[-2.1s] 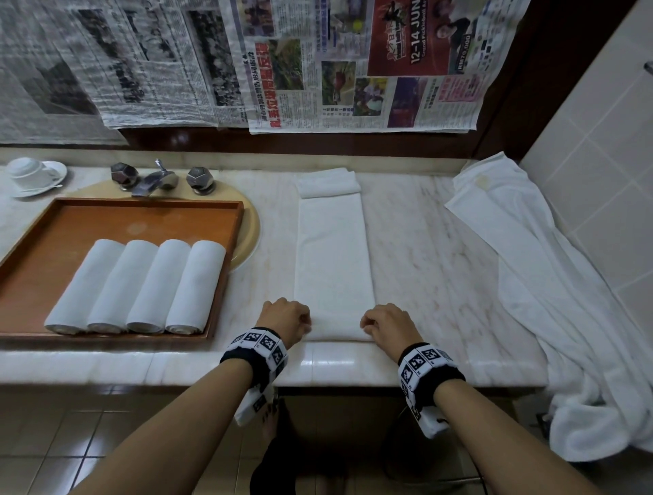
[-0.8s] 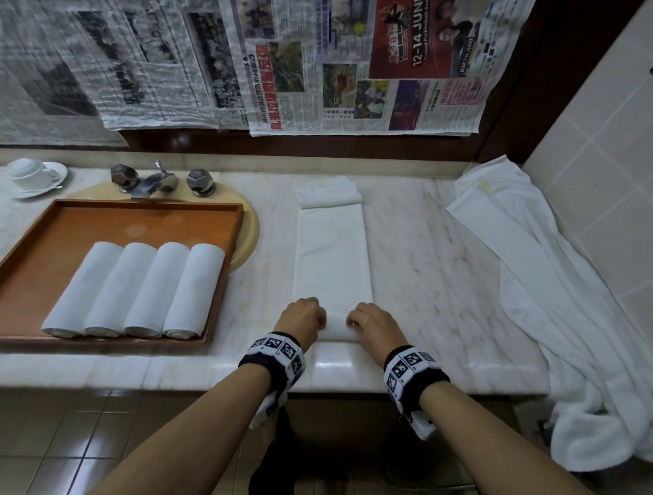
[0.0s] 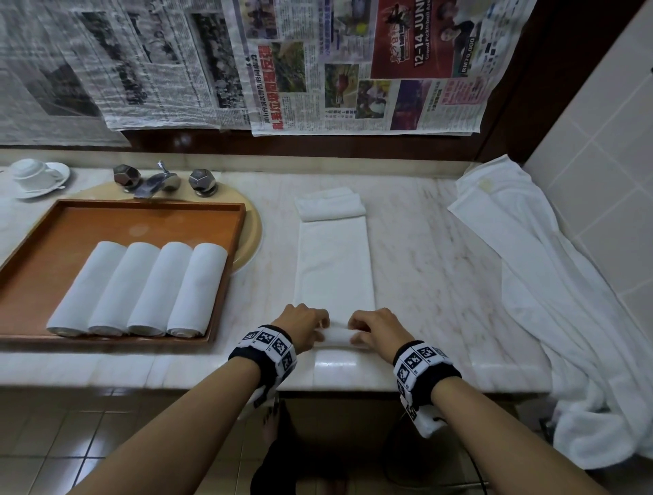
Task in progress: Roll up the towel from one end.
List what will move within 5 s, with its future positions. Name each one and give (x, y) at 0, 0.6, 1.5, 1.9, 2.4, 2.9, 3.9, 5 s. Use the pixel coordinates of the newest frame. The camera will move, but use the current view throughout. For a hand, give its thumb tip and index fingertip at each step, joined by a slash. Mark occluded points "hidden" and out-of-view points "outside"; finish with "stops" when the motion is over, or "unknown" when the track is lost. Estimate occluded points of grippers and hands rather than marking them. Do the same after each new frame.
white hand towel: (335, 272) (334, 273) (332, 278) (333, 275) (333, 278) (333, 283) (332, 285) (333, 296)
left hand: (321, 331)/(325, 321) (329, 331)/(330, 323) (319, 342)/(329, 334) (323, 319)/(330, 315) (320, 327)/(333, 317) (323, 339)/(335, 321) (319, 316)/(330, 301) (332, 329)/(338, 312)
right hand: (352, 338)/(350, 327) (350, 360)/(343, 339) (356, 335)/(340, 322) (355, 358)/(343, 322) (359, 332)/(343, 314) (356, 330)/(342, 311) (360, 326)/(346, 312) (358, 294)/(356, 288)

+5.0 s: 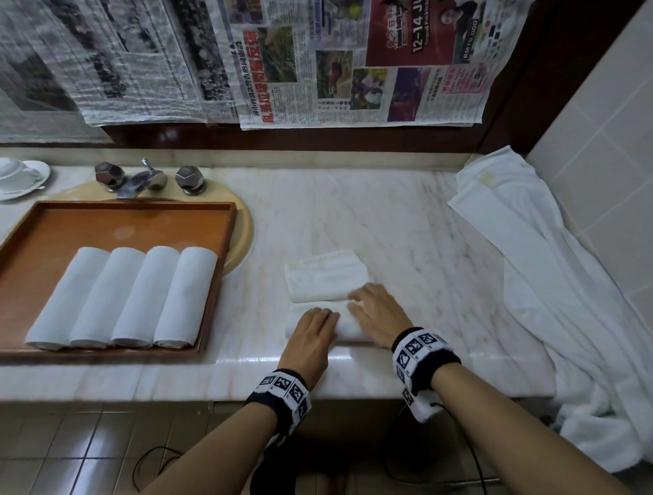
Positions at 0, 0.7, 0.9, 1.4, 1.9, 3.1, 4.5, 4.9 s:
white hand towel: (329, 300) (338, 297) (336, 285) (332, 291) (333, 294) (333, 291) (340, 307) (341, 305)
left hand: (328, 335)/(334, 317) (328, 338)/(336, 323) (331, 317)/(333, 312) (330, 338)/(337, 324) (328, 336)/(331, 316) (320, 323)/(330, 304) (336, 331)/(326, 292) (338, 328)/(330, 285)
right hand: (355, 298)/(353, 292) (366, 272)/(366, 246) (349, 322)/(346, 311) (351, 329)/(343, 316) (346, 318)/(340, 312) (355, 324)/(336, 300) (343, 330)/(345, 287) (339, 329)/(348, 288)

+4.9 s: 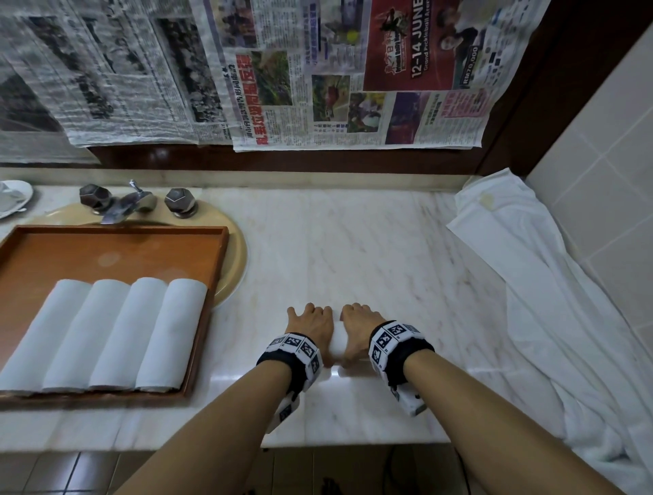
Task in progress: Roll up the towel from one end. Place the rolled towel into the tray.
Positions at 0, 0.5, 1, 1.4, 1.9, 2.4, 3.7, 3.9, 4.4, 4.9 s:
white hand towel: (338, 338) (239, 303) outside (25, 319) (25, 325) (18, 328) hidden hidden hidden hidden
white hand towel with label: (563, 322) (563, 322) hidden hidden hidden hidden (601, 333) (618, 348) (502, 125) (363, 28)
left hand: (335, 364)/(326, 315) (231, 337)/(221, 291) (15, 302)/(4, 288) (31, 315)/(16, 330) (28, 316)/(8, 346) (2, 309)/outside (645, 392)/outside outside outside unknown
right hand: (337, 366)/(346, 319) (234, 336)/(243, 290) (144, 324)/(179, 287) (157, 324)/(197, 289) (156, 325)/(196, 288) (163, 314)/(196, 288) outside outside outside unknown

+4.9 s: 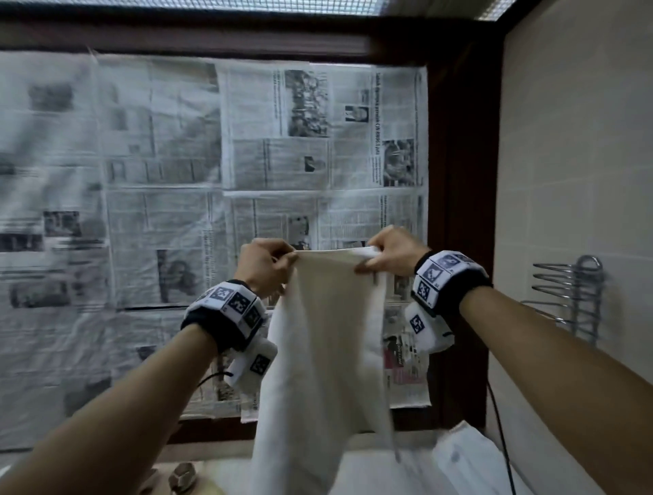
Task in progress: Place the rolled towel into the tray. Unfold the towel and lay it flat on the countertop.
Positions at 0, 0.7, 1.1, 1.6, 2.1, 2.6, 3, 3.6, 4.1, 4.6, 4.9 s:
white hand towel with label: (321, 367) (345, 376) (325, 366) (333, 374) (327, 381) (321, 355) (329, 489) outside outside outside outside
left hand: (293, 254)/(296, 262) (306, 233)/(308, 234) (279, 225)/(282, 227) (242, 222)/(241, 224) (233, 224)/(232, 231) (234, 168)/(232, 176) (269, 332)/(269, 341) outside outside outside outside
right hand: (354, 269)/(369, 268) (314, 245)/(321, 242) (356, 251)/(362, 251) (398, 240)/(401, 242) (412, 227)/(416, 236) (414, 170)/(411, 181) (385, 332)/(386, 343) outside outside outside outside

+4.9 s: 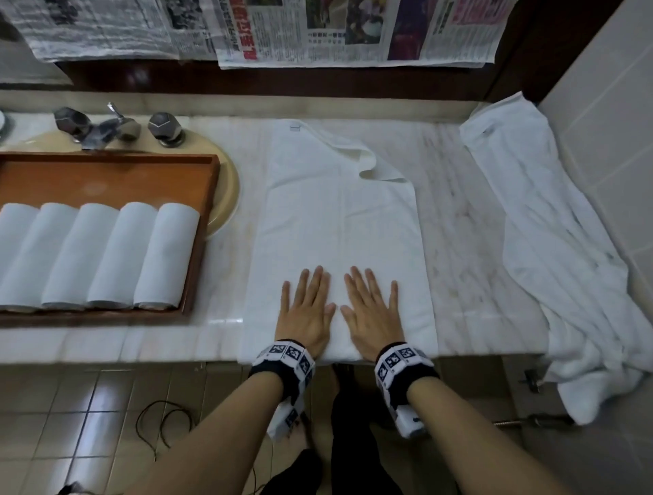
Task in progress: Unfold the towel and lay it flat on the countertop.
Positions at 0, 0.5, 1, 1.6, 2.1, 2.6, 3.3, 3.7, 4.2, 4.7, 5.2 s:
white hand towel with label: (340, 250) (340, 248) (342, 249) (344, 249) (346, 236) (346, 224) (346, 217) (347, 214) (350, 238) (349, 242) (349, 244)
left hand: (332, 301)/(324, 271) (329, 261)/(318, 238) (323, 213)/(318, 195) (328, 196)/(318, 176) (335, 184)/(331, 165) (347, 158)/(342, 143) (305, 146)/(296, 131) (331, 153)/(322, 138) (350, 212)/(342, 194) (315, 242)/(308, 224) (294, 278)/(282, 256)
right hand: (344, 308)/(346, 280) (349, 274)/(352, 245) (363, 224)/(365, 200) (345, 196)/(342, 179) (349, 176)/(343, 160) (350, 162)/(351, 143) (375, 147)/(380, 130) (356, 165)/(360, 146) (347, 234)/(347, 207) (381, 247)/(390, 223) (403, 285)/(418, 259)

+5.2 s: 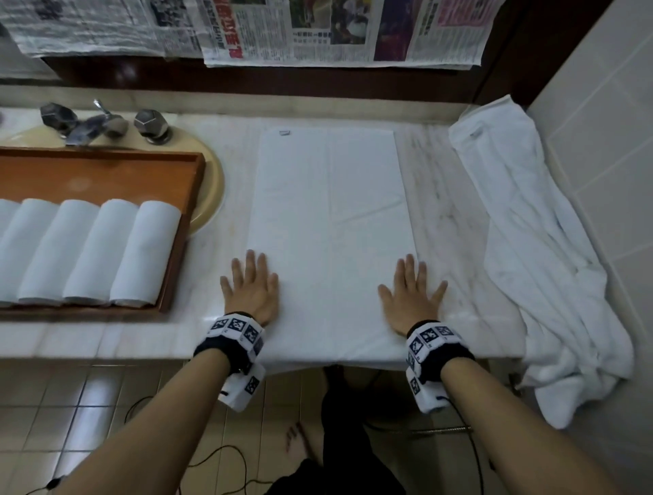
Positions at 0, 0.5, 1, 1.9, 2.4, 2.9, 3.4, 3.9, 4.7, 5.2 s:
white hand towel with label: (331, 245) (331, 244) (331, 244) (331, 235) (332, 235) (325, 227) (330, 224) (306, 222) (297, 226) (299, 227)
left hand: (274, 277)/(263, 256) (277, 296)/(265, 271) (323, 238)/(319, 221) (290, 171)/(281, 153) (291, 171)/(282, 152) (337, 161)/(330, 187) (357, 182)/(355, 189) (286, 170)/(287, 172) (259, 176)/(260, 182) (255, 178)/(254, 190)
right hand: (382, 287)/(400, 261) (385, 300)/(401, 276) (330, 245)/(331, 224) (375, 152)/(387, 137) (385, 128)/(388, 132) (326, 110)/(327, 114) (335, 103)/(334, 109) (299, 101)/(300, 108) (288, 127)/(286, 126) (288, 127)/(286, 122)

